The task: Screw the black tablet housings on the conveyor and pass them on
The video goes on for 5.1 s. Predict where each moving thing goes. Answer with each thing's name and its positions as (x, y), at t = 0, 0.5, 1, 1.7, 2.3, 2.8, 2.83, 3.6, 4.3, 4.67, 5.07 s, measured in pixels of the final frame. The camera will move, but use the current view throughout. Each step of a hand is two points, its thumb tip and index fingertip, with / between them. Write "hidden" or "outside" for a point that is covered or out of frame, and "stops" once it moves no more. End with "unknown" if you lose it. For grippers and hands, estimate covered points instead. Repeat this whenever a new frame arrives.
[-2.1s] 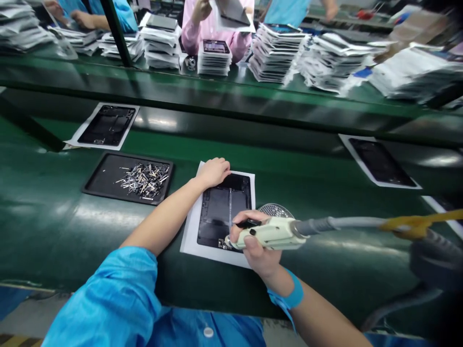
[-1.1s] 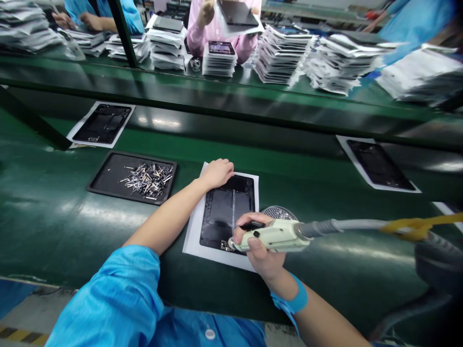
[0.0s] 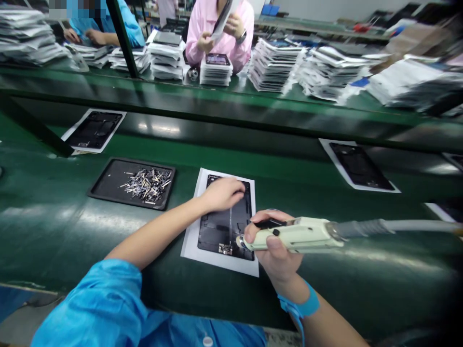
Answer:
cream electric screwdriver: (295, 236) (317, 233) (321, 237) (323, 240) (327, 240) (319, 237) (319, 237) (269, 242) (308, 228) (321, 220) (322, 213)
black tablet housing on white sheet: (225, 217) (225, 217) (225, 217) (225, 217) (225, 217) (225, 217) (225, 217) (225, 217) (227, 216) (227, 211) (230, 156)
left hand: (239, 195)/(241, 195) (245, 244)/(247, 246) (242, 241)/(248, 246) (243, 240)/(250, 245) (247, 244)/(250, 244) (247, 247)/(249, 244) (246, 246)/(249, 244) (230, 210)/(234, 210) (205, 199)/(194, 194) (197, 194)/(195, 198) (199, 141)/(198, 143)
right hand: (269, 233)/(268, 216) (287, 228)/(288, 214) (289, 232)/(290, 214) (287, 235)/(289, 216) (290, 235)/(293, 216) (286, 232)/(290, 216) (286, 232)/(290, 216) (245, 242)/(248, 224) (279, 224)/(282, 210) (292, 211)/(299, 204) (295, 208)/(299, 201)

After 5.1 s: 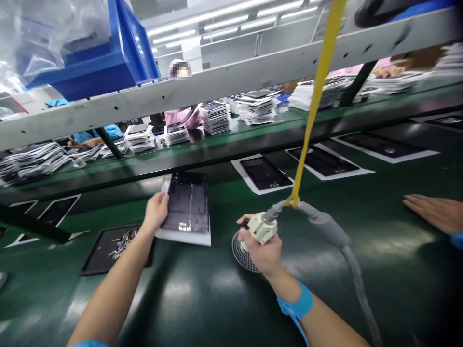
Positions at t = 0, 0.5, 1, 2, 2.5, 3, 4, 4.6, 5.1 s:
cream electric screwdriver: (260, 227) (256, 227) (252, 224) (250, 231) (250, 225) (249, 225) (261, 220) (264, 222) (266, 224)
black tablet housing on white sheet: (185, 203) (110, 213) stops
black tablet housing on white sheet: (265, 173) (265, 173) (265, 173) (252, 172) (246, 173) (240, 174) (217, 307) (215, 306) (219, 313)
left hand: (168, 196)/(170, 197) (196, 230)/(198, 231) (201, 240)/(202, 245) (234, 177)/(227, 179) unknown

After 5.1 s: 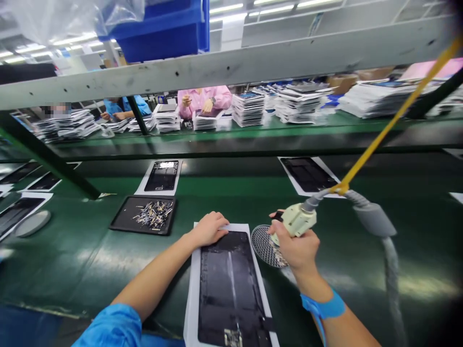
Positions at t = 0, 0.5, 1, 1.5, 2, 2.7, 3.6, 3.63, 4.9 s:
cream electric screwdriver: (297, 220) (295, 217) (292, 220) (295, 222) (293, 220) (296, 221) (297, 211) (297, 211) (218, 211)
left hand: (225, 231)/(226, 229) (146, 199)/(146, 203) unknown
right hand: (271, 219)/(272, 219) (270, 219)/(272, 226) (269, 220)/(271, 226) (271, 220)/(272, 222) (270, 221)/(270, 222) (270, 220)/(271, 221) (272, 208)/(279, 202) (272, 208)/(279, 202) (200, 216)/(206, 206)

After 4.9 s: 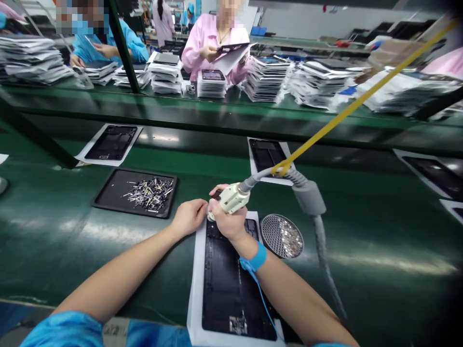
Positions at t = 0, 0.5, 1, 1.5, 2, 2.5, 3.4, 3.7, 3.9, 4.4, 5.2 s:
cream electric screwdriver: (233, 198) (223, 200) (343, 203) (332, 203) (330, 203) (329, 203) (296, 245) (276, 253) (275, 255) (280, 246) (326, 217)
black tablet housing on white sheet: (233, 277) (233, 277) (233, 277) (233, 277) (233, 277) (233, 277) (234, 235) (230, 230) (230, 230) (232, 231) (183, 131)
left hand: (205, 206)/(207, 214) (204, 207)/(204, 214) (206, 207)/(207, 210) (206, 207)/(207, 211) (206, 207)/(207, 212) (206, 207)/(208, 211) (227, 191)/(223, 193) (226, 187)/(223, 189) (226, 187)/(223, 189) (210, 214)/(198, 214) (146, 132)/(147, 137)
right hand: (210, 201)/(218, 190) (205, 204)/(211, 193) (307, 196)/(320, 190) (300, 196)/(312, 190) (300, 196)/(313, 191) (300, 196)/(312, 190) (262, 239)/(266, 227) (246, 253)/(252, 237) (243, 253)/(246, 240) (251, 246)/(251, 226) (293, 210)/(300, 204)

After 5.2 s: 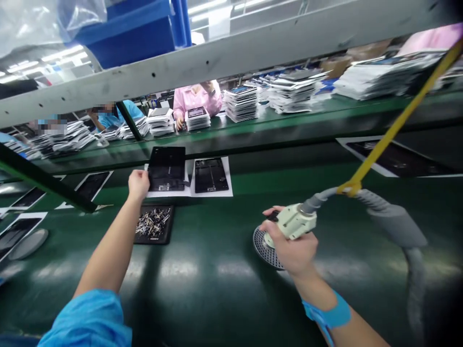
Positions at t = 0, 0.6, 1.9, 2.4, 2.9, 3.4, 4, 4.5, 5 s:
cream electric screwdriver: (294, 221) (292, 221) (301, 215) (297, 216) (298, 216) (300, 217) (301, 218) (305, 216) (307, 208)
black tablet housing on white sheet: (167, 170) (137, 187) stops
black tablet housing on white sheet: (211, 175) (207, 174) (230, 294) stops
left hand: (146, 173)/(148, 176) (203, 194)/(208, 192) outside/(238, 343) (137, 214)/(137, 217) (141, 208)/(142, 206) (197, 234)/(201, 236) (200, 239)/(204, 240) (205, 247)/(205, 236) (199, 229)/(201, 232)
right hand: (265, 219)/(272, 213) (265, 220)/(270, 213) (271, 212)/(278, 207) (270, 214)/(275, 210) (270, 214)/(277, 207) (270, 215)/(277, 208) (270, 216)/(277, 208) (274, 213)/(281, 206) (278, 207)/(287, 200)

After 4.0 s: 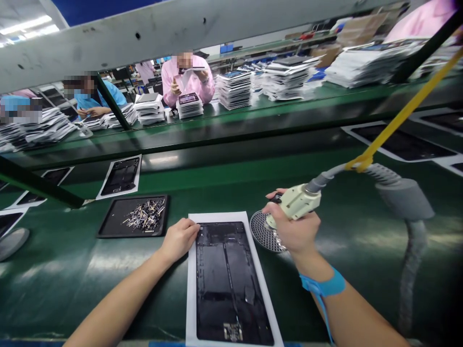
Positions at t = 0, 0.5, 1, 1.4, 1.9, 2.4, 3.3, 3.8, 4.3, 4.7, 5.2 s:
cream electric screwdriver: (297, 202) (301, 201) (303, 193) (302, 196) (302, 194) (216, 204) (209, 204) (206, 209) (300, 192) (310, 192) (299, 188)
black tablet housing on white sheet: (229, 280) (229, 280) (229, 280) (229, 280) (229, 280) (229, 280) (229, 280) (229, 280) (229, 280) (226, 280) (220, 237)
left hand: (195, 230)/(200, 230) (201, 237)/(201, 227) (194, 220)/(197, 223) (195, 220)/(197, 223) (194, 220)/(197, 223) (195, 220)/(199, 224) (196, 219)/(199, 223) (196, 220)/(198, 225) (197, 220)/(200, 223) (222, 221)/(217, 223) (214, 196)/(213, 197)
right hand: (267, 203)/(273, 194) (271, 200)/(278, 192) (274, 193)/(283, 186) (275, 195)/(284, 188) (276, 194)/(286, 187) (197, 209)/(202, 199) (191, 211)/(196, 200) (188, 216)/(194, 202) (269, 192)/(278, 182) (280, 192)/(291, 182) (273, 190)/(282, 179)

